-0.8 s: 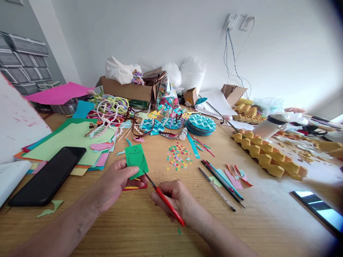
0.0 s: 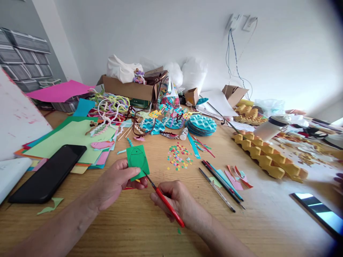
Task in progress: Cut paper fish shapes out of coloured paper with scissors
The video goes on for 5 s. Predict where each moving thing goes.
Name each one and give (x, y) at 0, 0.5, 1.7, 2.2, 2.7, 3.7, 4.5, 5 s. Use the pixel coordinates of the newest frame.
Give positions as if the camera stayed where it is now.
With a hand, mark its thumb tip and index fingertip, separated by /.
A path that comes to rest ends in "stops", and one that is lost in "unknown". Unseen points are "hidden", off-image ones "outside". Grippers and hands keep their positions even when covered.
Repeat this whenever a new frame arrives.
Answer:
green paper with fish drawing: (138, 161) (138, 161) (140, 164) (140, 164) (140, 165) (141, 167) stops
right hand: (148, 196)/(164, 207) (149, 196)/(163, 207) (149, 195)/(163, 207) (149, 196)/(165, 207) (149, 197)/(165, 207) (152, 186)/(151, 206) (152, 186)/(150, 202) (154, 185)/(150, 202)

